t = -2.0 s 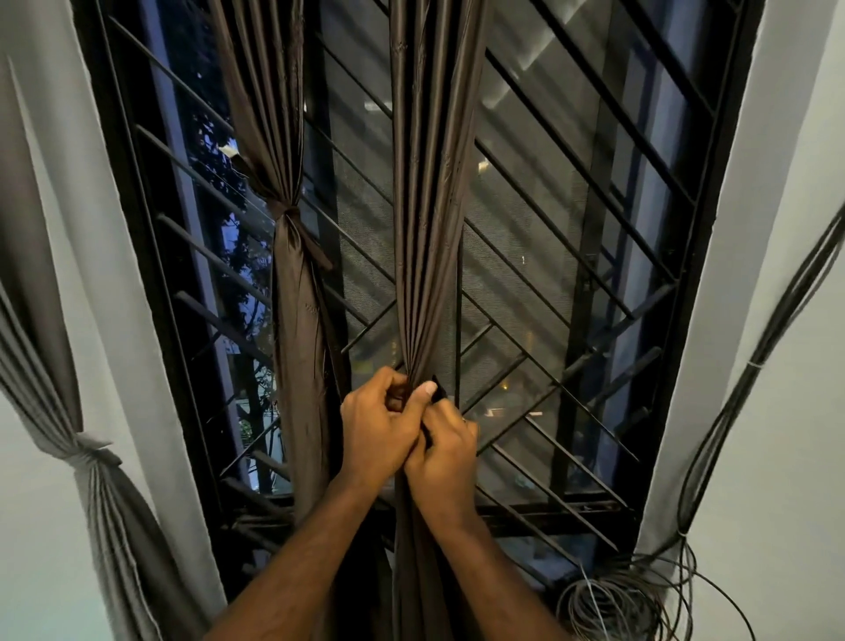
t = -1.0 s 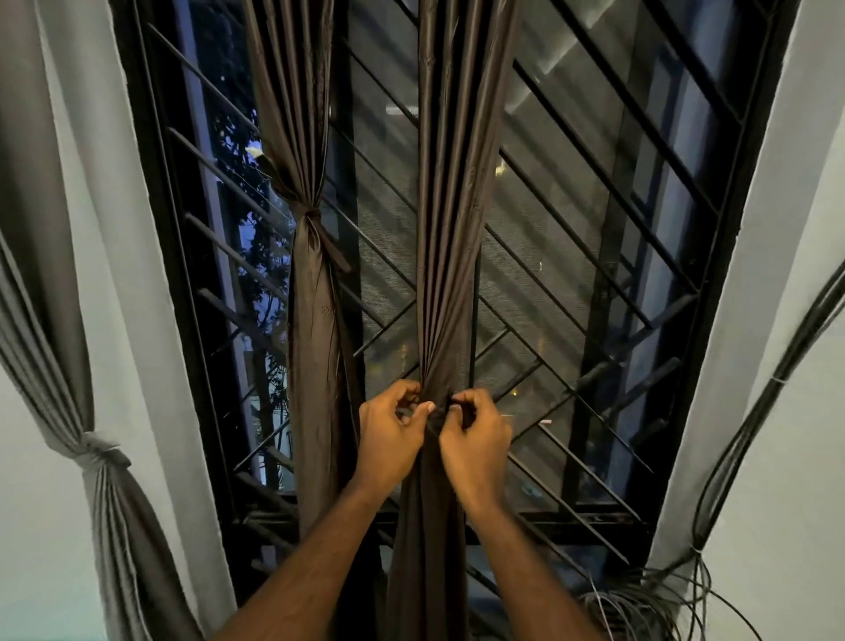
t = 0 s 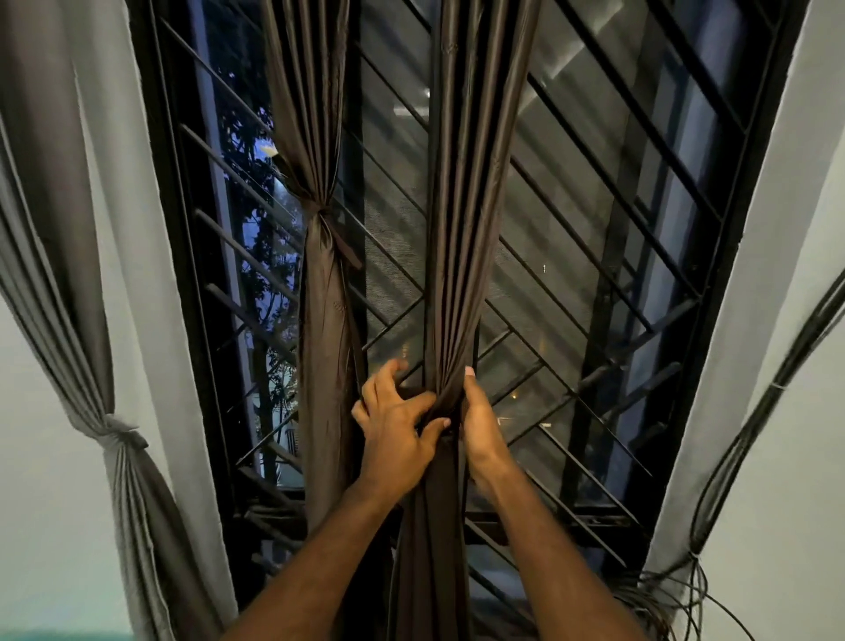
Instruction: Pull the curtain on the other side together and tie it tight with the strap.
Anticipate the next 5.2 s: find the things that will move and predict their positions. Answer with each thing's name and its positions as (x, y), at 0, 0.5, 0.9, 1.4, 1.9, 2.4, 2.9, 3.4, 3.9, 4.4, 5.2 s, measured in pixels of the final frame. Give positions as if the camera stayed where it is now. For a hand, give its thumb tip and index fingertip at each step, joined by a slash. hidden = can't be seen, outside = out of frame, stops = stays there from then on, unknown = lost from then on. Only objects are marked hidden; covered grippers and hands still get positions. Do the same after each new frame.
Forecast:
dark brown curtain: (453, 317) (432, 321) (443, 322) (443, 326) (439, 320) (448, 325) (456, 325) (452, 318) (448, 320) (458, 313) (451, 317)
brown curtain strap: (445, 408) (423, 406) (426, 423) (433, 419) (417, 417) (436, 411) (449, 410) (456, 395) (442, 392) (452, 401) (429, 394)
left hand: (444, 422)/(438, 408) (429, 403)/(420, 408) (440, 407)/(431, 415) (407, 394)/(401, 391) (419, 408)/(427, 409) (442, 417)/(432, 430) (448, 409)/(447, 433) (451, 401)/(435, 426) (444, 401)/(432, 409) (458, 415)/(446, 395) (451, 396)/(445, 403)
right hand: (465, 371)/(427, 379) (443, 417)/(441, 433) (423, 441)/(426, 448) (455, 400)/(443, 406) (425, 404)/(407, 399) (430, 427)/(412, 416) (460, 414)/(450, 417) (449, 425)/(462, 390) (450, 415)/(444, 400) (457, 417)/(449, 424) (439, 409)/(455, 438)

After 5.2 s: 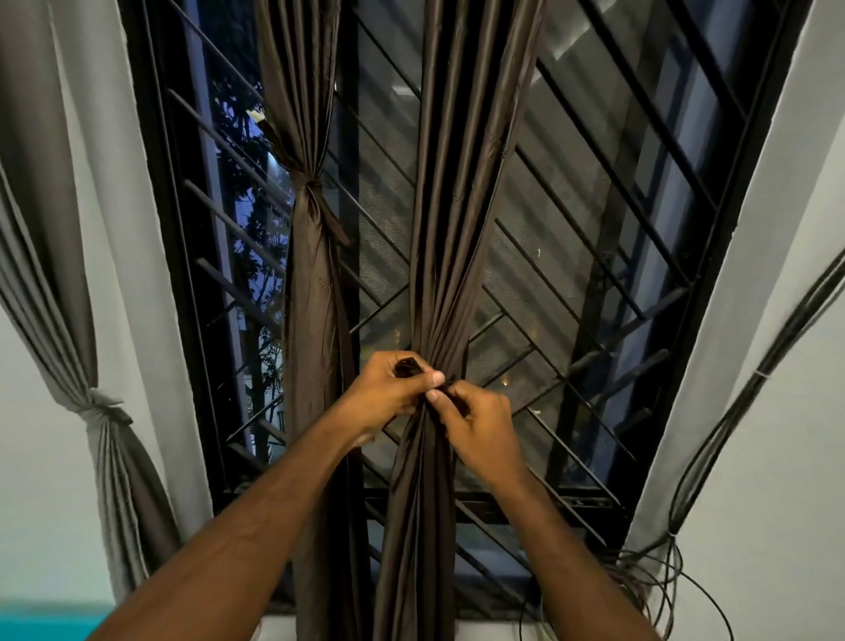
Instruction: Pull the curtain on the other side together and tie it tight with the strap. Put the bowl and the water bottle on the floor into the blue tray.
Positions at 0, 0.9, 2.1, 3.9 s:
dark brown curtain: (444, 297) (443, 285) (512, 607) (512, 607)
brown curtain strap: (420, 374) (447, 314) (477, 359) hidden
left hand: (441, 375)/(436, 382) (431, 266)/(431, 296) (383, 484)/(381, 496) unknown
right hand: (429, 388)/(444, 416) (457, 336)/(465, 371) (430, 481)/(448, 500) unknown

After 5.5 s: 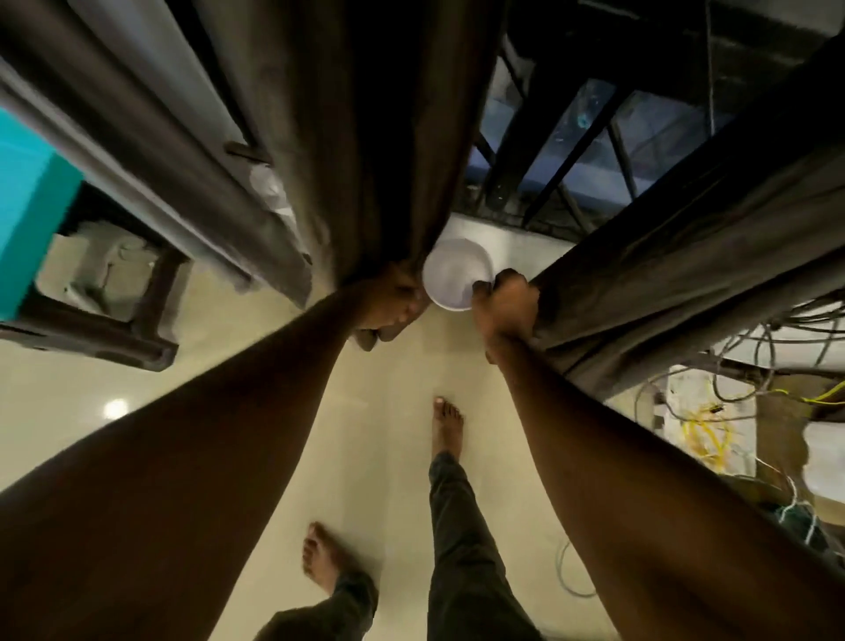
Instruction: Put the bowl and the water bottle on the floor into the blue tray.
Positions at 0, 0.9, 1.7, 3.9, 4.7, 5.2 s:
small white bowl: (457, 274) outside (8, 223) outside stops
left hand: (411, 300)/(418, 304) outside outside unknown
right hand: (481, 281)/(492, 293) outside outside unknown

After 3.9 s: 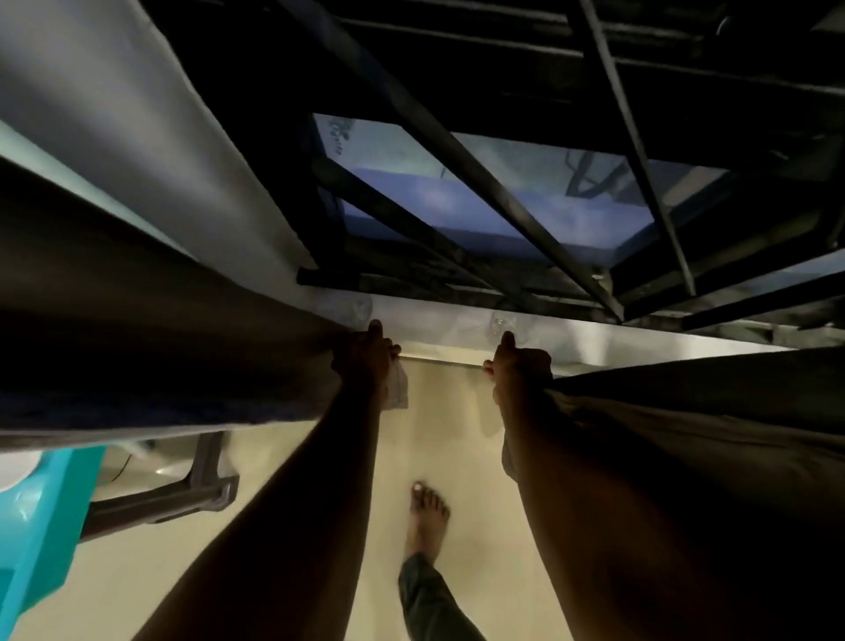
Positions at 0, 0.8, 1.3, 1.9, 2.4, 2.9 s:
clear patterned glass: (354, 312) hidden hidden outside outside outside
clear patterned glass: (503, 325) hidden hidden (173, 582) outside outside

